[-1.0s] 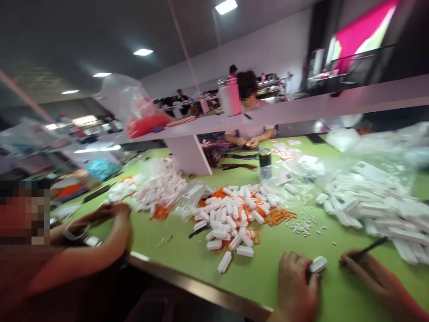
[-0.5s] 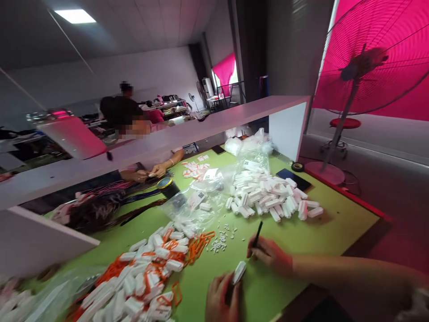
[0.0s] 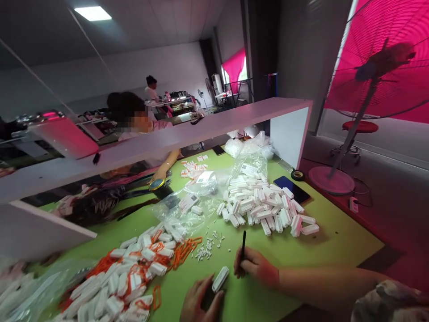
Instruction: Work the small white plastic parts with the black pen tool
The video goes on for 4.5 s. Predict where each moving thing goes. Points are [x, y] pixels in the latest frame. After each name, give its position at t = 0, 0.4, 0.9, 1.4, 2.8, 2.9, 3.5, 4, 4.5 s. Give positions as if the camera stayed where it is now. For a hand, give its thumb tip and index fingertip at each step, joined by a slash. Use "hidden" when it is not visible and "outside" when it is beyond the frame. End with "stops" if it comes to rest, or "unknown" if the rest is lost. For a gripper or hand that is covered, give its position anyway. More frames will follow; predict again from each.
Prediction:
black pen tool: [243, 250] [238, 248] [228, 259] [235, 194] [233, 241] [232, 243] [231, 243] [230, 246] [230, 253]
small white plastic part: [221, 279] [221, 277] [228, 272] hidden hidden hidden hidden hidden hidden
small white plastic part: outside outside outside outside [215, 280] stops
left hand: [221, 291]/[216, 275] [220, 288]/[219, 279] [221, 294]/[217, 275] outside [219, 282]/[218, 273] stops
right hand: [240, 266]/[238, 263] [233, 268]/[231, 258] [229, 274]/[228, 273] [229, 209]/[229, 205] [219, 257]/[225, 259] [218, 261]/[225, 263] [219, 261]/[225, 266] [219, 264]/[225, 269] [220, 267]/[223, 272]

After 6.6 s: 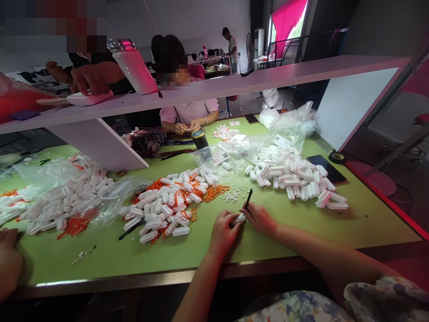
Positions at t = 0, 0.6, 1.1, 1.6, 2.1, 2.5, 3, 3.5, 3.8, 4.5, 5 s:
black pen tool: [247, 201] [252, 198] [240, 206] [251, 197] [250, 197] [249, 197] [248, 202] [251, 199] [247, 202] [250, 201] [243, 207]

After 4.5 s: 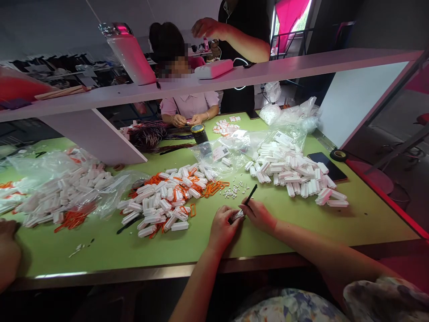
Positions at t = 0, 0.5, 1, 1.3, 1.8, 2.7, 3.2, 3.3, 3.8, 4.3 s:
black pen tool: [249, 197] [242, 203] [249, 197] [246, 198] [250, 198] [242, 202] [249, 197] [249, 197] [242, 202] [247, 199]

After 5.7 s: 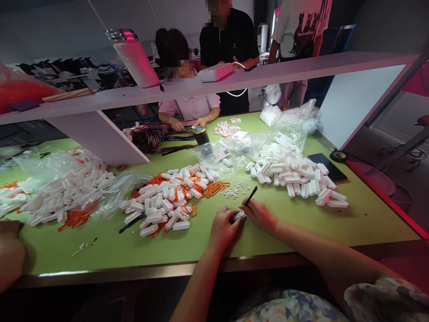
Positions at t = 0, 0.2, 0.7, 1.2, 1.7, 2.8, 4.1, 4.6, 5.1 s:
black pen tool: [250, 198] [249, 198] [244, 204] [249, 197] [248, 197] [246, 201] stops

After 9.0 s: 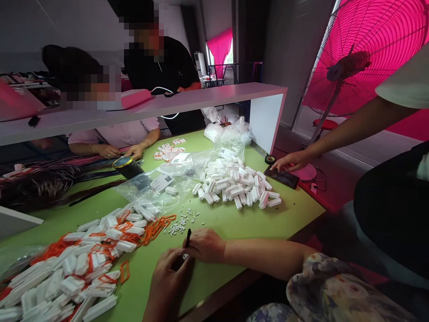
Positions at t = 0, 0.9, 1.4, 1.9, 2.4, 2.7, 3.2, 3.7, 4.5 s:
black pen tool: [188, 239] [194, 236] [204, 236] [210, 241] [210, 238] [209, 238] [208, 240] [213, 219] [207, 226]
small white plastic part: [185, 256] [187, 255] [191, 247] [192, 246] [194, 246] [194, 246] [194, 247] [196, 244] [193, 248]
left hand: [190, 257]/[189, 255] [192, 256]/[190, 254] [194, 250]/[191, 245] stops
right hand: [177, 254]/[183, 250] [181, 249]/[184, 247] [188, 239]/[185, 239] [191, 235]/[188, 235] [192, 233]/[189, 233] [192, 233]/[189, 234] [192, 234]/[189, 234] [195, 228]/[193, 236] [192, 240]/[195, 242]

